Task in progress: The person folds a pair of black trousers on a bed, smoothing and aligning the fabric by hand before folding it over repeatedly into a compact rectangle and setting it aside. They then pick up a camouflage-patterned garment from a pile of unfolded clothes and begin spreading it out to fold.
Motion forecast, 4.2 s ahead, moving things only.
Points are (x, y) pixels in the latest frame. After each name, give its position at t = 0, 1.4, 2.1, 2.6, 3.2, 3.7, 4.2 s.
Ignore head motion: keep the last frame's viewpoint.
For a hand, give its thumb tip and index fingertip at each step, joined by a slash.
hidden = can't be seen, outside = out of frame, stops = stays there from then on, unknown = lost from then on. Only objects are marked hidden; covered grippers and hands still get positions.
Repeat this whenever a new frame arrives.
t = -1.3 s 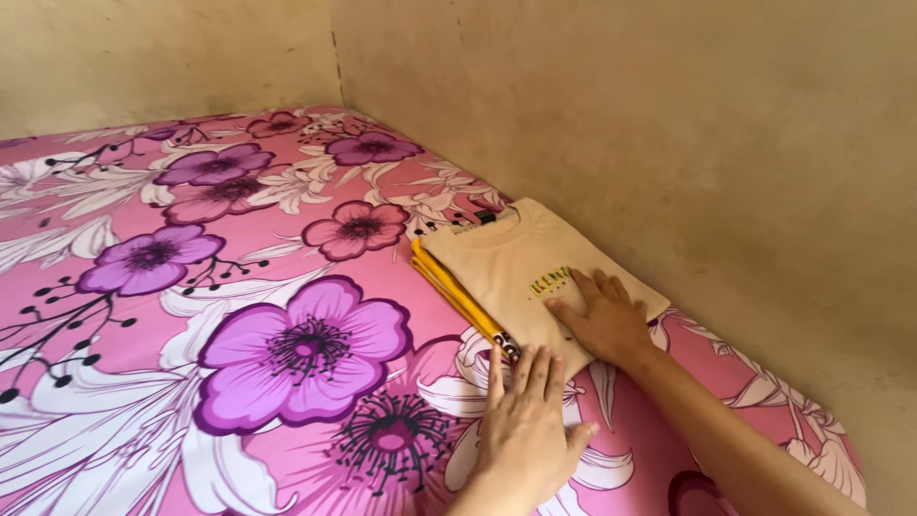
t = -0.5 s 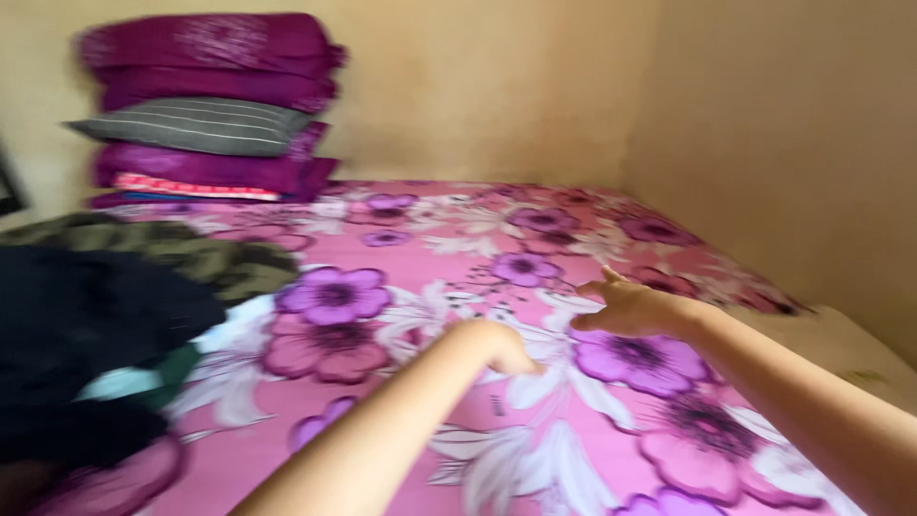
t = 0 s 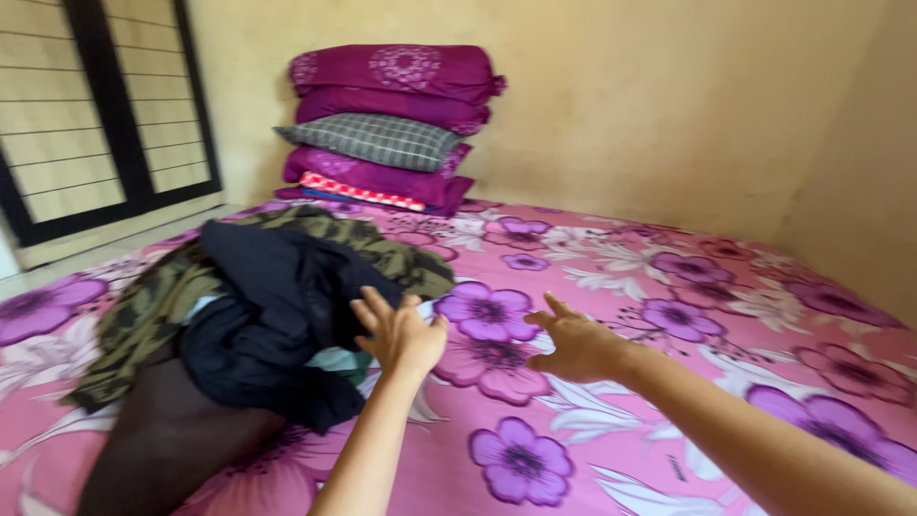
black trousers: (279, 315) (582, 430) (610, 437) (631, 425) (633, 355) (612, 437) (600, 442)
left hand: (443, 322)/(416, 304) (639, 405)/(607, 375) (733, 323)/(734, 328) (765, 257)/(749, 252) (637, 168)/(640, 149) (630, 335)/(628, 316) (568, 388)/(569, 377)
right hand: (529, 368)/(526, 316) (805, 294)/(778, 296) (804, 372)/(815, 360) (738, 461)/(735, 464) (816, 275)/(811, 265) (773, 386)/(793, 368) (721, 492)/(715, 473)

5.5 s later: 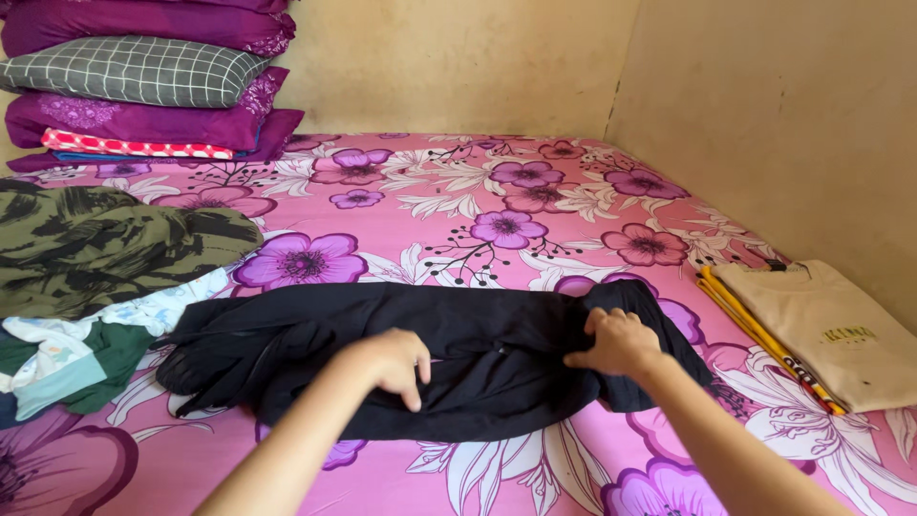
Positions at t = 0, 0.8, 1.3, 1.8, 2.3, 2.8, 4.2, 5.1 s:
black trousers: (444, 358) (431, 369) (403, 357) (405, 358) (426, 351) (411, 341) (426, 322) (431, 349)
left hand: (411, 407)/(421, 381) (343, 281)/(342, 285) (501, 369)/(498, 369) (504, 374)/(495, 366) (440, 271)/(438, 272) (430, 250)/(429, 255) (461, 240)/(450, 230) (522, 464)/(518, 457)
right hand: (574, 362)/(592, 327) (686, 191)/(665, 186) (641, 332)/(674, 355) (642, 348)/(670, 367) (715, 260)/(717, 269) (673, 265)/(665, 265) (721, 221)/(738, 199) (733, 340)/(725, 335)

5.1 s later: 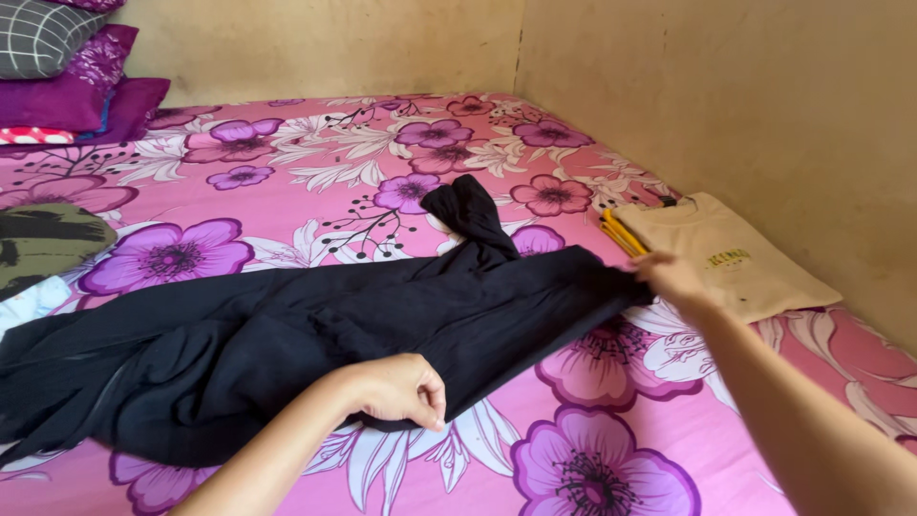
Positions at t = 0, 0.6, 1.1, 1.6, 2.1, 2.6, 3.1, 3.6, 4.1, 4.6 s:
black trousers: (337, 330) (354, 353) (359, 362) (363, 356) (343, 357) (389, 352) (347, 338) (304, 348) (277, 371) (290, 365)
left hand: (437, 432)/(434, 425) (389, 272)/(389, 274) (385, 297)/(372, 291) (367, 269)/(355, 295) (282, 271)/(268, 269) (86, 380)/(32, 395) (31, 373)/(4, 347) outside (65, 341)/(38, 346) outside
right hand: (635, 274)/(629, 271) (604, 266)/(616, 257) (582, 258)/(609, 249) (591, 231)/(613, 237) (606, 244)/(622, 224) (291, 308)/(288, 292) (203, 369)/(209, 340) (41, 321)/(94, 320) (103, 231)/(103, 259) (109, 252)/(121, 238)

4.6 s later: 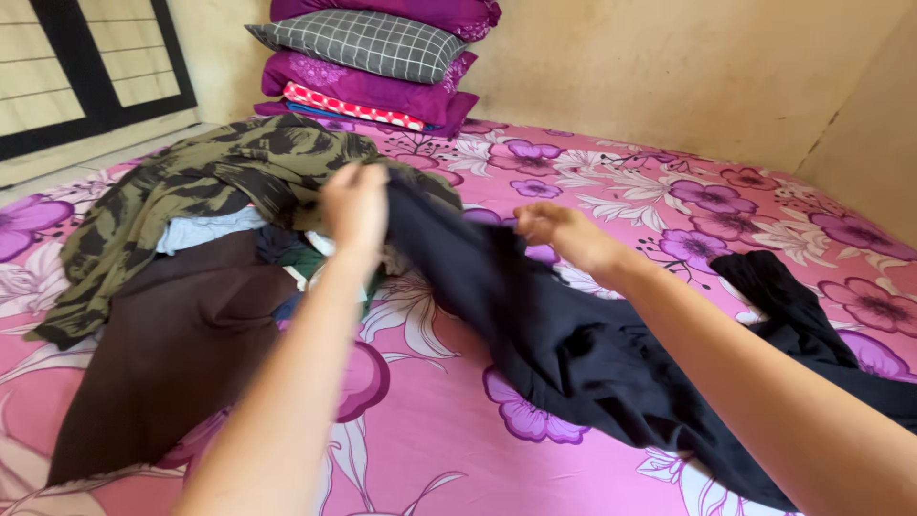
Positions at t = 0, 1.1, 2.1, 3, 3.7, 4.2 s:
black trousers: (623, 365) (650, 361) (595, 388) (598, 366) (576, 393) (591, 403)
left hand: (383, 173)/(377, 175) (488, 331)/(490, 323) (496, 304)/(457, 296) (377, 205)/(387, 193) (413, 285)/(391, 260) (565, 352)/(563, 349)
right hand: (527, 225)/(518, 216) (639, 332)/(640, 355) (659, 309)/(653, 298) (776, 282)/(760, 288) (861, 370)/(866, 383) (808, 353)/(811, 353)

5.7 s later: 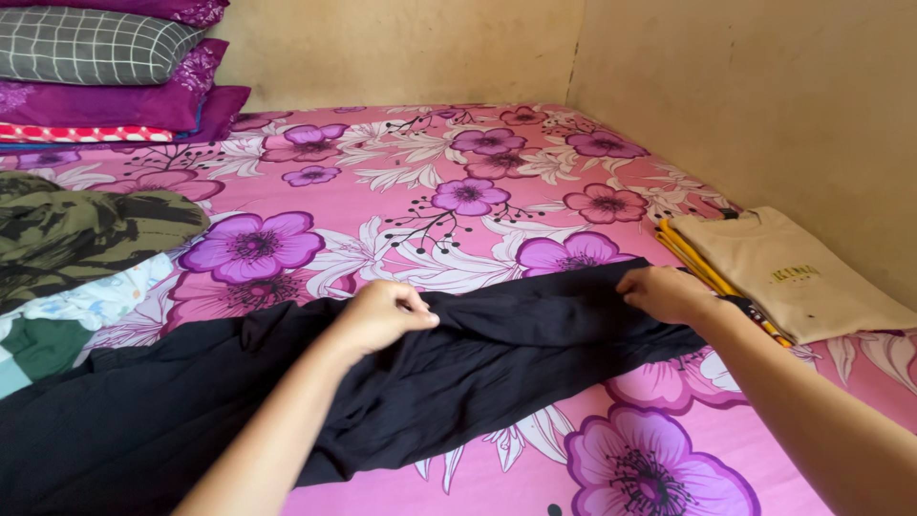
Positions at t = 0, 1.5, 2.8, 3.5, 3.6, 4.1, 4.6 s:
black trousers: (380, 387) (371, 371) (391, 386) (380, 375) (378, 374) (368, 367) (366, 363)
left hand: (433, 323)/(425, 321) (383, 268)/(386, 258) (433, 354)/(424, 345) (403, 309)/(401, 314) (390, 286)/(391, 291) (321, 232)/(323, 240) (302, 231)/(281, 249)
right hand: (628, 301)/(620, 288) (628, 244)/(623, 238) (632, 295)/(632, 289) (681, 223)/(688, 224) (695, 200)/(696, 204) (663, 185)/(654, 191) (640, 161)/(637, 160)

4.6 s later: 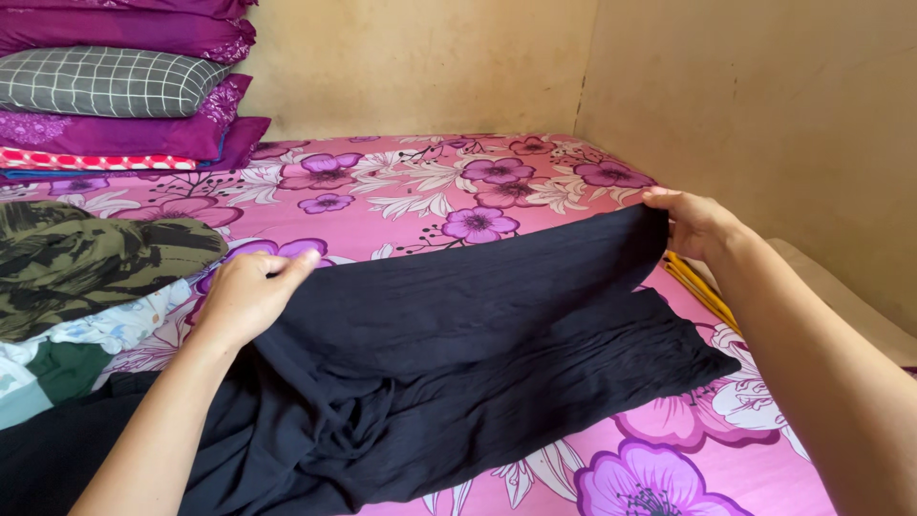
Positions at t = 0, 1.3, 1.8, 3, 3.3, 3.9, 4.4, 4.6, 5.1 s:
black trousers: (372, 394) (379, 399) (371, 396) (369, 423) (378, 429) (368, 422) (375, 427) (381, 423) (374, 413)
left hand: (314, 262)/(293, 278) (423, 457)/(432, 435) (429, 460)/(445, 444) (420, 391)/(417, 373) (420, 409)/(410, 392) (414, 389)/(410, 373) (423, 391)/(418, 377) (419, 361)/(411, 355) (425, 332)/(419, 325)
right hand: (646, 195)/(643, 194) (701, 318)/(700, 326) (716, 325)/(721, 334) (434, 332)/(432, 317) (430, 347)/(437, 335) (467, 385)/(462, 368) (481, 371)/(473, 361) (469, 338)/(465, 329) (457, 342)/(459, 335)

